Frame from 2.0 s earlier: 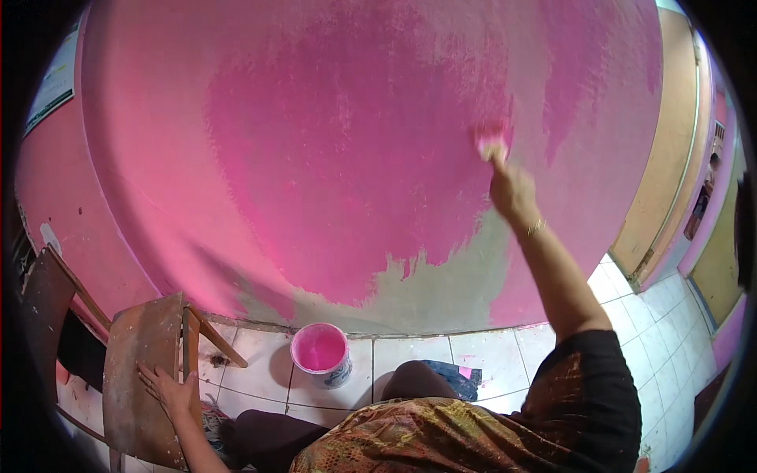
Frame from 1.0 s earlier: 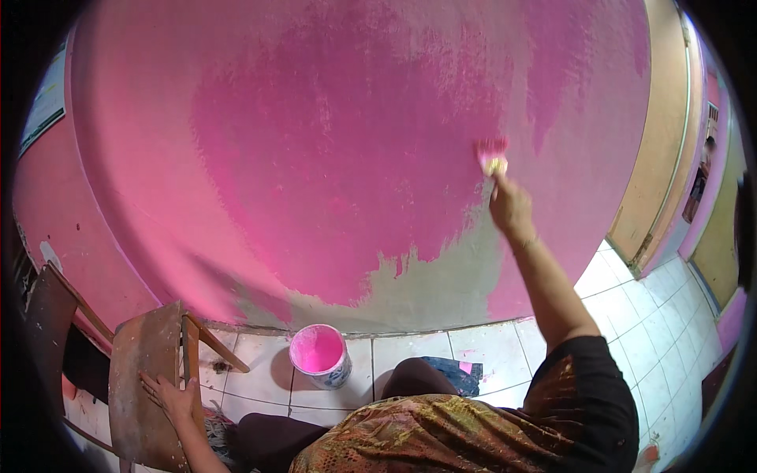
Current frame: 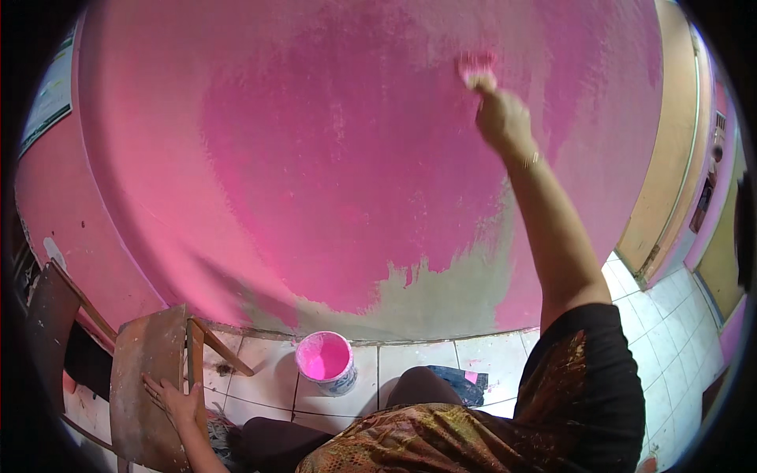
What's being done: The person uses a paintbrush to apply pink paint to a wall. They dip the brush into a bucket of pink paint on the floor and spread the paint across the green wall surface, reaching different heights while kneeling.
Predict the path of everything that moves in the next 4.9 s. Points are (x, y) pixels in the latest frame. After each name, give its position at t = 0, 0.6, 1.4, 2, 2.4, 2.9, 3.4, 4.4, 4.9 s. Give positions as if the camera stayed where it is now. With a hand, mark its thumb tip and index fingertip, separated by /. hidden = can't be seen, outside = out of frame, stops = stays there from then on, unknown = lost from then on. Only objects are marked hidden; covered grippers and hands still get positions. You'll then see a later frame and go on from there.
paintbrush with wooden handle: (480, 79) (454, 144) (431, 225) (384, 27) (368, 235) (314, 39) (356, 217) (310, 232) (254, 43)
right hand: (490, 104)/(477, 95) (459, 139)/(473, 140) (440, 227)/(439, 225) (394, 49)/(391, 49) (379, 222)/(389, 225) (330, 57)/(335, 63) (352, 219)/(370, 210) (296, 235)/(329, 228) (248, 51)/(273, 51)

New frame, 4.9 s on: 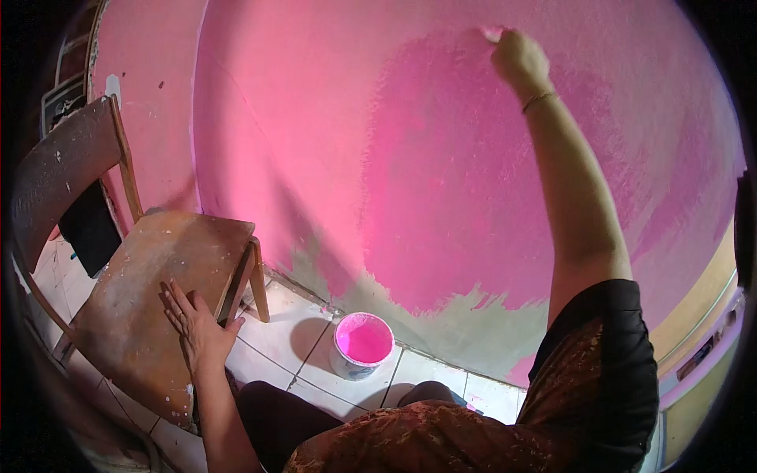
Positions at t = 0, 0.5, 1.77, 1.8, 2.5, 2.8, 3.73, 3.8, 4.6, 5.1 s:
paintbrush with wooden handle: (493, 37) (391, 268) (363, 340) (366, 339) (380, 342) (377, 349) (499, 333) (506, 340) (596, 275) (592, 286)
left hand: (234, 322)/(191, 293) (235, 322)/(193, 294) (236, 322)/(195, 294) (235, 322)/(194, 294) (229, 319)/(191, 289) (227, 320)/(188, 291) (217, 316)/(180, 286) (217, 316)/(179, 286) (212, 315)/(179, 284) (211, 316)/(179, 287)
right hand: (489, 40)/(501, 55) (407, 270)/(408, 270) (364, 341)/(370, 339) (368, 340)/(374, 337) (386, 345)/(389, 349) (384, 356)/(386, 354) (504, 351)/(498, 345) (510, 356)/(506, 352) (589, 301)/(594, 285) (606, 292)/(599, 290)

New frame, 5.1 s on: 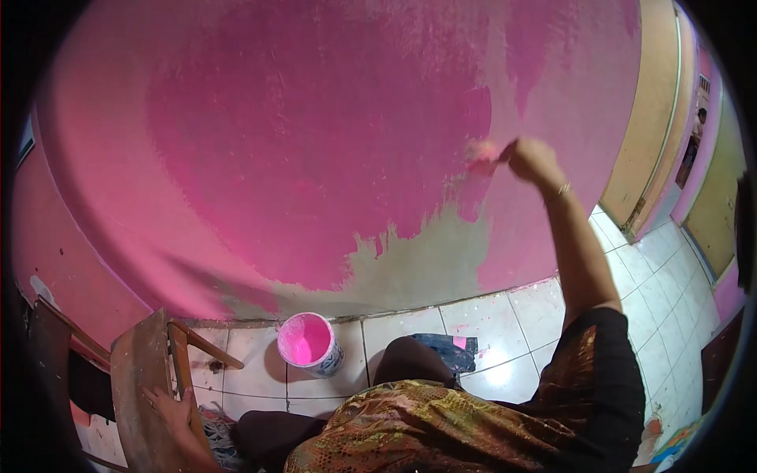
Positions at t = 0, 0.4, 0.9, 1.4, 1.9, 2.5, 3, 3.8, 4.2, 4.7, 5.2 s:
paintbrush with wooden handle: (491, 160) (521, 17) (489, 197) outside (506, 60) outside (470, 149) (443, 106) (435, 95) (414, 55) outside
right hand: (513, 156)/(504, 158) (541, 43)/(530, 32) (517, 196)/(502, 190) (544, 17)/(540, 18) (520, 88)/(512, 67) (511, 9)/(503, 7) (490, 159)/(479, 148) (458, 127)/(453, 115) (440, 90)/(454, 92) (434, 81)/(429, 67) (449, 0)/outside

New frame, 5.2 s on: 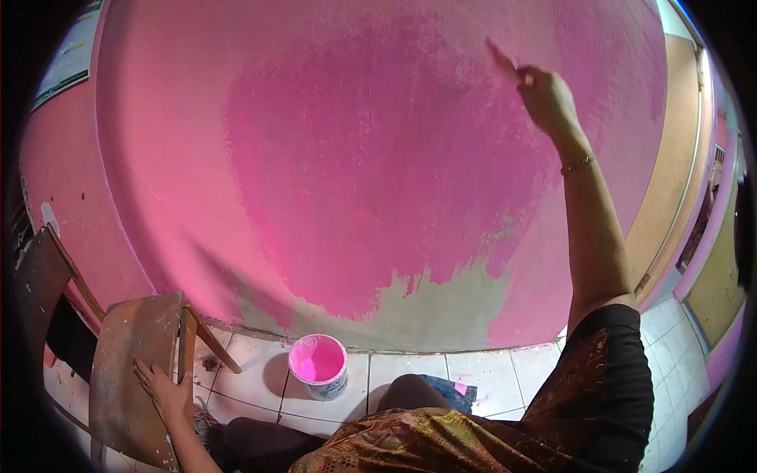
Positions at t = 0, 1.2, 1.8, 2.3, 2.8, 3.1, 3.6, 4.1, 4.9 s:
paintbrush with wooden handle: (509, 66) (469, 173) (492, 145) (488, 224) (466, 292) (505, 220) (494, 233) (322, 362) (325, 372)
right hand: (522, 86)/(517, 73) (485, 197)/(486, 188) (506, 171)/(518, 151) (508, 231)/(503, 219) (472, 289)/(485, 287) (517, 236)/(517, 234) (504, 249)/(504, 245) (334, 361)/(332, 358) (324, 366)/(327, 365)

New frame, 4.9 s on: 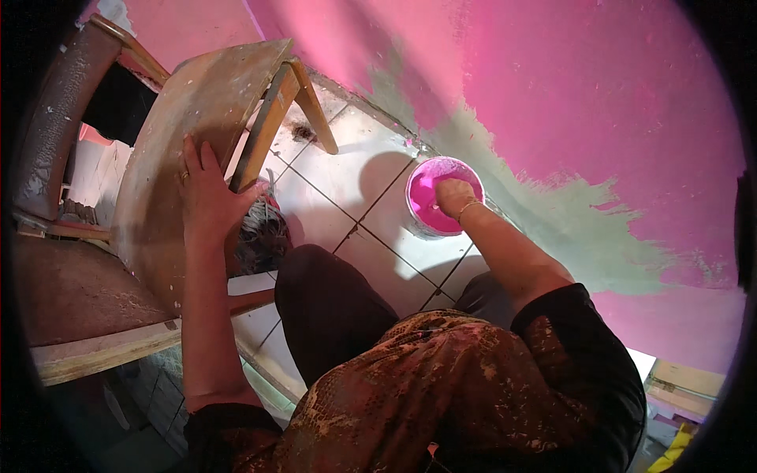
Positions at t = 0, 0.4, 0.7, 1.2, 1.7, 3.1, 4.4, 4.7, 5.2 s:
paintbrush with wooden handle: (435, 203) (436, 200) (437, 198) (462, 209) (459, 213) (449, 217) (486, 209) (556, 260) (584, 269)
left hand: (257, 184)/(202, 142) (258, 187)/(202, 145) (258, 188)/(204, 144) (254, 187)/(203, 145) (251, 185)/(203, 144) (246, 185)/(199, 142) (245, 183)/(199, 143) stops
right hand: (440, 197)/(443, 197) (443, 201)/(444, 200) (440, 198)/(442, 198) (477, 228)/(475, 214) (474, 237)/(472, 225) (461, 248)/(457, 226) (488, 245)/(499, 225) (546, 281)/(552, 276) (579, 283)/(579, 286)

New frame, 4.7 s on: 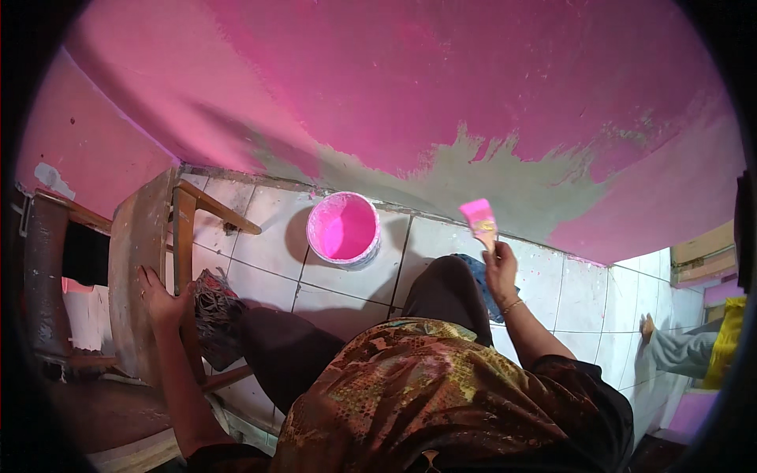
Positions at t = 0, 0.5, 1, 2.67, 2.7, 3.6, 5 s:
paintbrush with wooden handle: (484, 228) (526, 219) (523, 227) (619, 179) (632, 178) (576, 215) (671, 140)
right hand: (484, 252)/(489, 244) (527, 235)/(530, 237) (531, 237)/(534, 243) (616, 207)/(620, 194) (626, 206)/(631, 192) (583, 227)/(582, 222) (658, 168)/(665, 158)

